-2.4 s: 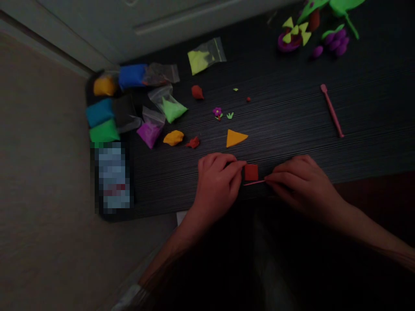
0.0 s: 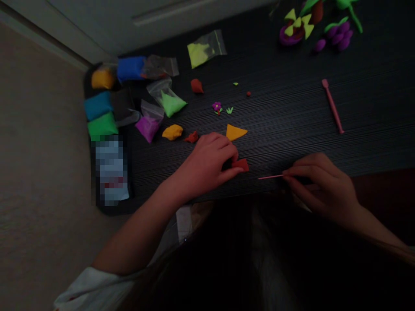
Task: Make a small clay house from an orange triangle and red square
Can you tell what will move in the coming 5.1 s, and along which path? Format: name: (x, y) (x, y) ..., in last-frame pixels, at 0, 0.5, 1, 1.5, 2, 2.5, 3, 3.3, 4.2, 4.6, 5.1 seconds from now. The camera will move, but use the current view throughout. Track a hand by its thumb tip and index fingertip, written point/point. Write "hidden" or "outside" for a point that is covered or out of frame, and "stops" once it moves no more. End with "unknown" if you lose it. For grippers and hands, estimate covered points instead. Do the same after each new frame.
pink plastic clay knife: (281, 176) (252, 175) (252, 174) (264, 170) (263, 158) (259, 161) (257, 162) (255, 163) (265, 158) (266, 175) (258, 177)
left hand: (241, 170)/(234, 164) (252, 145)/(248, 143) (253, 149)/(252, 146) (246, 140)/(245, 137) (237, 175)/(232, 163) (246, 189)/(248, 165) (247, 190)/(246, 165) (247, 190)/(246, 165) (230, 181)/(232, 157) (226, 183)/(229, 163) (257, 156)/(248, 146)
right hand: (289, 182)/(286, 175) (262, 177)/(255, 174) (258, 176)/(254, 174) (272, 173)/(268, 168) (275, 168)/(267, 159) (268, 173)/(262, 163) (266, 171)/(261, 164) (265, 172)/(259, 164) (274, 170)/(269, 164) (280, 182)/(274, 175) (269, 181)/(263, 176)

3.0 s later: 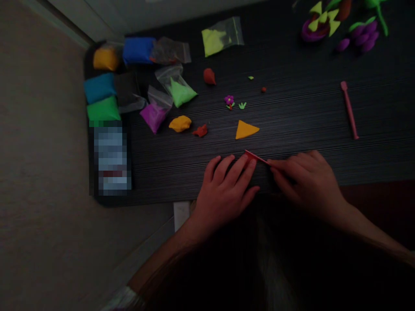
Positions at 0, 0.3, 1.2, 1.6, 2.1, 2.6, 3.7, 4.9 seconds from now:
red clay square: (250, 163) (250, 163) (248, 161) (249, 166) (250, 168) (251, 169) (250, 164) (250, 153)
orange clay triangle: (245, 130) (245, 130) (245, 130) (245, 130) (245, 130) (245, 130) (245, 130) (245, 118)
pink plastic clay knife: (265, 162) (264, 162) (275, 158) (274, 175) (265, 177) (264, 178) (302, 124) hidden
left hand: (254, 189)/(255, 164) (254, 189)/(255, 164) (237, 179)/(243, 154) (234, 182)/(240, 161) (268, 156)/(258, 145) (269, 157)/(257, 147) (251, 180)/(247, 161) (241, 129)/(238, 122)
right hand: (275, 172)/(270, 164) (274, 173)/(268, 164) (284, 171)/(279, 164) (289, 184)/(283, 176) (277, 182)/(272, 177) (276, 182)/(272, 178) (308, 133)/(309, 134) (256, 129)/(251, 115)

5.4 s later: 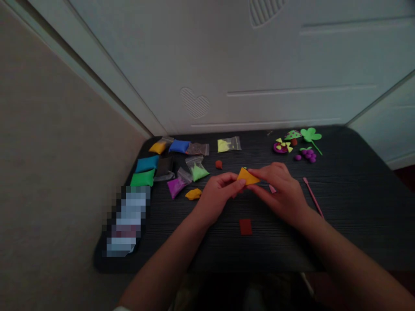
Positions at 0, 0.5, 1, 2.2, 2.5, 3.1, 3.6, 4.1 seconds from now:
orange clay triangle: (247, 177) (245, 184) (245, 186) (252, 187) stops
left hand: (246, 181)/(246, 188) (242, 183)/(246, 188) (245, 184)/(244, 195) (249, 195)/(250, 183) (248, 195)/(249, 183) (249, 194)/(247, 184) (246, 193)/(245, 184) (245, 195)/(247, 189)
right hand: (252, 187)/(249, 172) (248, 195)/(246, 180) (248, 196)/(245, 182) (252, 189)/(249, 184) (253, 188)/(251, 190) (251, 188)/(251, 189) (253, 192)/(250, 188) (253, 195)/(249, 189)

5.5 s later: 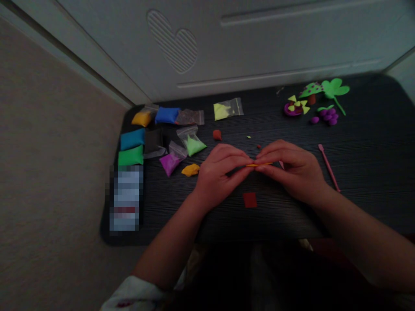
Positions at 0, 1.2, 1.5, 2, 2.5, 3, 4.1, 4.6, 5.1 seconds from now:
orange clay triangle: (257, 165) (255, 158) (254, 157) (254, 156) (254, 156) (254, 156) (262, 165) (263, 163) (259, 162)
left hand: (251, 170)/(254, 164) (251, 165)/(251, 157) (252, 164)/(252, 164) (252, 163)/(251, 167) (257, 167)/(253, 170) (263, 172)/(257, 169) (254, 173)/(262, 166) stops
right hand: (260, 171)/(254, 165) (261, 161)/(257, 160) (260, 161)/(258, 161) (259, 161)/(257, 158) (260, 162)/(260, 158) (261, 158)/(261, 158) (261, 165)/(261, 167) (263, 163)/(262, 163) (259, 162)/(262, 166)

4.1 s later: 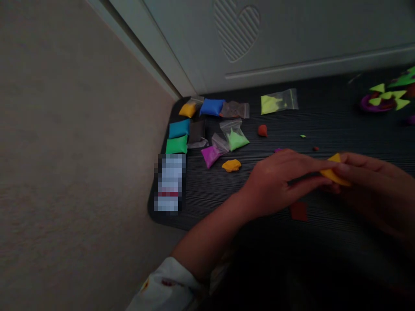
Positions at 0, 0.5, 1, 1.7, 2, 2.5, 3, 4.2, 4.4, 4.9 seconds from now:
orange clay triangle: (335, 170) (336, 168) (332, 166) (332, 167) (331, 166) (319, 157) (310, 160) stops
left hand: (324, 179)/(339, 171) (327, 179)/(336, 164) (326, 177)/(334, 163) (328, 180)/(337, 164) (326, 178)/(335, 163) (312, 161)/(309, 149) (317, 163)/(319, 165) (317, 161)/(315, 167) (316, 162)/(314, 166) (314, 160)/(316, 163)
right hand: (331, 171)/(327, 172) (333, 168)/(328, 167) (331, 166)/(332, 171) (332, 166)/(332, 172) (330, 167)/(330, 174) (331, 169)/(329, 142) (315, 176)/(313, 157) (318, 177)/(315, 155) (321, 175)/(315, 158) (322, 173)/(316, 158)

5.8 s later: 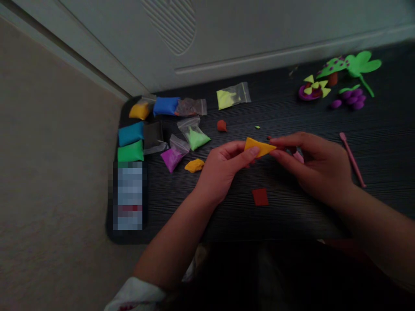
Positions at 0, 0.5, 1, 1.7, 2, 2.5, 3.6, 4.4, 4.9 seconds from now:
orange clay triangle: (258, 149) (259, 149) (261, 151) (261, 156) (263, 158) (264, 159) (267, 147) (272, 143) (273, 148)
left hand: (260, 150)/(261, 152) (259, 149)/(261, 149) (262, 153)/(264, 152) (259, 149)/(262, 150) (260, 151)/(265, 152) (263, 151)/(267, 155) (267, 158)/(267, 159) (259, 159)/(263, 146) (260, 161)/(264, 151)
right hand: (275, 157)/(269, 143) (278, 157)/(276, 150) (274, 163)/(267, 148) (269, 169)/(262, 153) (268, 170)/(261, 150) (267, 172)/(258, 152) (271, 161)/(266, 159) (275, 156)/(273, 156) (275, 153)/(275, 160)

